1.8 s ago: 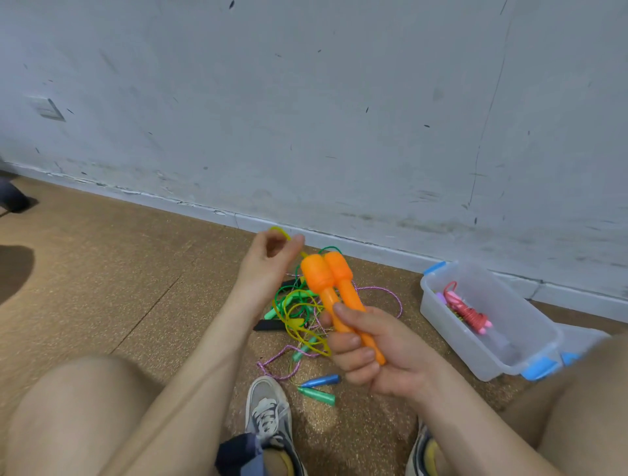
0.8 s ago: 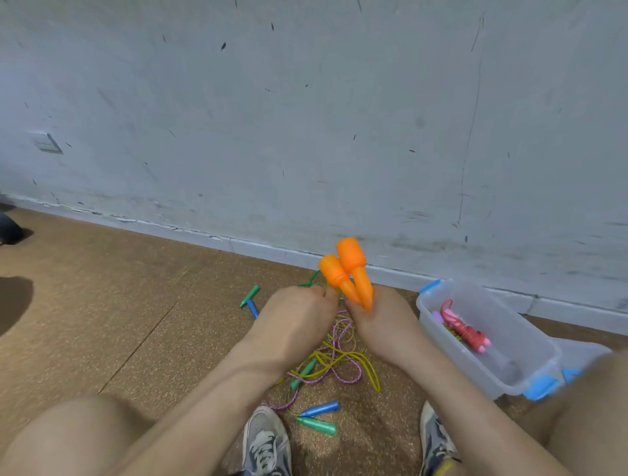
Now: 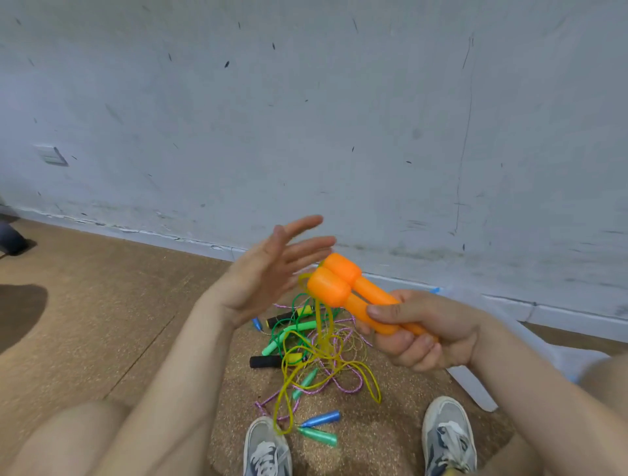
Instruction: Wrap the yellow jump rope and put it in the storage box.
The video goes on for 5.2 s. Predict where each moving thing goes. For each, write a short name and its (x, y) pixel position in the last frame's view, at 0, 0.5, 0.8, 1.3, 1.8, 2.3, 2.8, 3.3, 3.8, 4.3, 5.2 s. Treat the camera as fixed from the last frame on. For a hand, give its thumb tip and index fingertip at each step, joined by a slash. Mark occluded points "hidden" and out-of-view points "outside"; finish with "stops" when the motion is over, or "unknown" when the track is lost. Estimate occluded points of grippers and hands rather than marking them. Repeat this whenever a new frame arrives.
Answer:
yellow jump rope with orange handles: (351, 292) (379, 275) (366, 294) (359, 327) (350, 356) (379, 268) (365, 281) (366, 356) (362, 363) (349, 275) (351, 280)
left hand: (302, 239)/(327, 233) (362, 280)/(365, 293) (343, 319)/(352, 320) (367, 343)/(363, 309) (347, 326)/(343, 323) (347, 294)/(348, 322) (346, 322)/(352, 306) (354, 346)/(344, 344) (358, 323)/(359, 327) (346, 297)/(352, 302) (329, 297)/(329, 296)
right hand: (371, 315)/(365, 332) (366, 288)/(363, 297) (363, 316)/(369, 311) (339, 346)/(351, 321) (355, 376)/(378, 375) (376, 288)/(398, 299) (389, 325)/(400, 301) (376, 368)/(399, 351) (378, 373)/(403, 369) (351, 292)/(376, 301) (346, 300)/(364, 302)

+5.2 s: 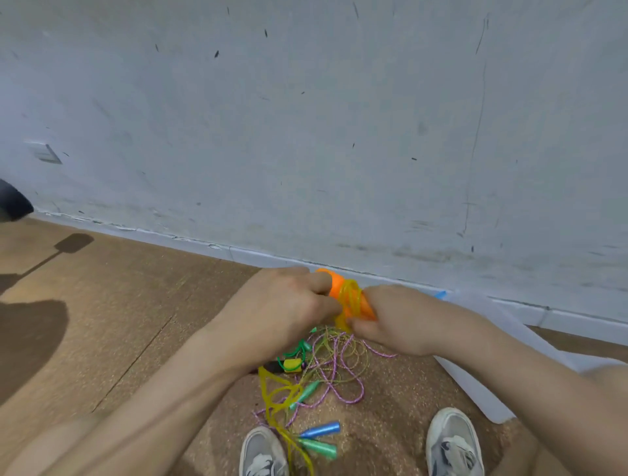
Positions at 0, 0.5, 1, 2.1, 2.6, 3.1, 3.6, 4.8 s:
yellow jump rope with orange handles: (348, 298) (335, 350) (327, 330) (348, 247) (319, 312) (319, 288) (349, 218) (319, 297)
left hand: (323, 319)/(323, 317) (344, 330)/(353, 308) (317, 295)/(327, 292) (337, 294)/(333, 284) (336, 282)/(335, 274) (340, 290)/(335, 286) (357, 254)/(358, 253) (324, 258)/(333, 264)
right hand: (343, 320)/(363, 321) (351, 376)/(381, 363) (335, 286)/(376, 312) (363, 215)/(378, 226) (327, 250)/(357, 271) (336, 222)/(355, 254) (398, 191)/(389, 219) (321, 241)/(352, 263)

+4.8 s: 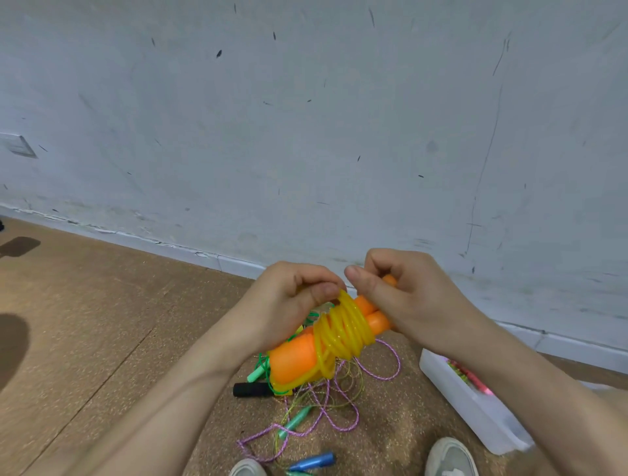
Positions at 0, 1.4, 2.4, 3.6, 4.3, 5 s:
yellow jump rope with orange handles: (336, 334) (366, 313) (362, 350) (363, 299) (338, 351) (329, 257)
left hand: (340, 286)/(351, 294) (329, 340)/(351, 328) (359, 297)/(365, 310) (350, 327)/(346, 313) (336, 297)/(343, 294) (365, 299)/(375, 293)
right hand: (341, 269)/(378, 298) (352, 259)/(379, 281) (360, 274)/(352, 283) (353, 281)/(356, 262) (348, 285)/(332, 280) (364, 246)/(367, 237)

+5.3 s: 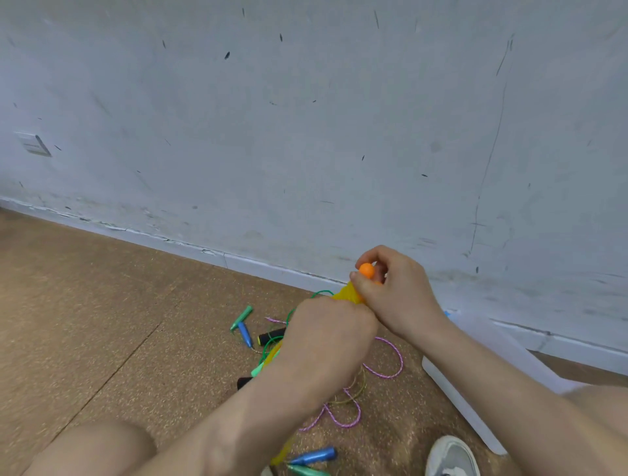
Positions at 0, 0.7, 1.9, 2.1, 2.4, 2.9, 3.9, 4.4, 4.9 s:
yellow jump rope with orange handles: (348, 293) (331, 335) (340, 271) (342, 286) (329, 317) (298, 318) (320, 315) (322, 309) (326, 291)
left hand: (344, 346)/(342, 338) (343, 290)/(343, 285) (332, 281)/(325, 281) (340, 290)/(335, 284) (322, 305)/(325, 294) (315, 299)/(317, 294) (307, 294)/(317, 292) (307, 300)/(313, 296) (308, 305)/(308, 282)
right hand: (354, 273)/(355, 267) (346, 281)/(330, 279) (375, 261)/(363, 273) (372, 280)/(362, 290) (360, 298)/(352, 308) (299, 308)/(287, 276) (324, 297)/(300, 271) (325, 299)/(303, 272) (338, 286)/(314, 263)

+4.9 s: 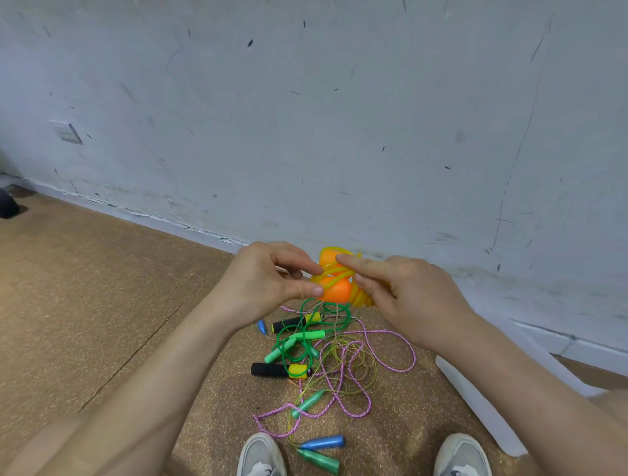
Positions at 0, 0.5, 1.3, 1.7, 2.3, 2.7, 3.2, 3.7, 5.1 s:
yellow jump rope with orange handles: (341, 280) (342, 286) (344, 278) (344, 280) (323, 297) (350, 321) (321, 337) (365, 267) (500, 379)
bundled red jump rope with pink handles: (485, 358) (485, 358) (485, 358) (485, 358) (485, 358) (485, 358) (485, 358) hidden (484, 376)
left hand: (323, 292)/(323, 270) (331, 278)/(329, 268) (329, 271)/(324, 265) (337, 274)/(328, 277) (301, 280)/(318, 267) (326, 280)/(331, 276) (321, 296)/(339, 297) (373, 252)/(368, 220) (485, 359)/(488, 348)
right hand: (354, 275)/(331, 251) (350, 280)/(329, 253) (355, 274)/(335, 250) (352, 290)/(344, 270) (330, 320)/(322, 277) (346, 286)/(352, 306) (323, 338)/(354, 337) (374, 237)/(380, 246) (552, 402)/(547, 387)

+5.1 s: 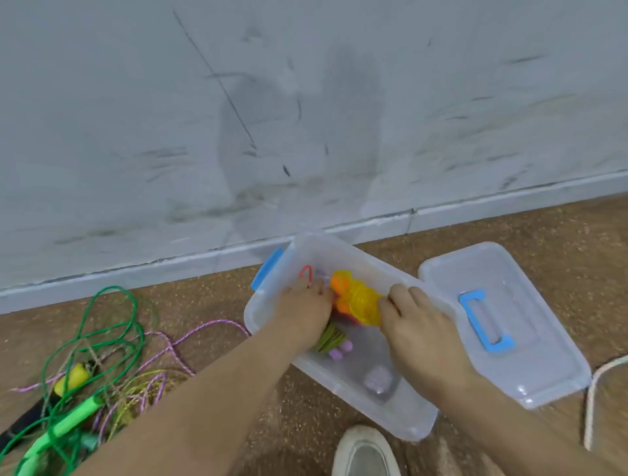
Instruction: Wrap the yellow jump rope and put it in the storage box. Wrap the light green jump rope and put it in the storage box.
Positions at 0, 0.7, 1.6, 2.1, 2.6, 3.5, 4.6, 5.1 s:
yellow jump rope with orange handles: (358, 299) (339, 285) (329, 282) (339, 275) stops
light green jump rope with green handles: (142, 398) (142, 398) (142, 398) (142, 398) (182, 433) outside outside hidden
bundled red jump rope with pink handles: (339, 313) (336, 312) (313, 307) (318, 316) stops
left hand: (326, 306)/(329, 282) (309, 304)/(313, 302) (278, 307)/(295, 300) outside outside unknown
right hand: (408, 339)/(398, 325) (364, 302)/(357, 283) (329, 295)/(314, 274) outside/(148, 468) outside unknown

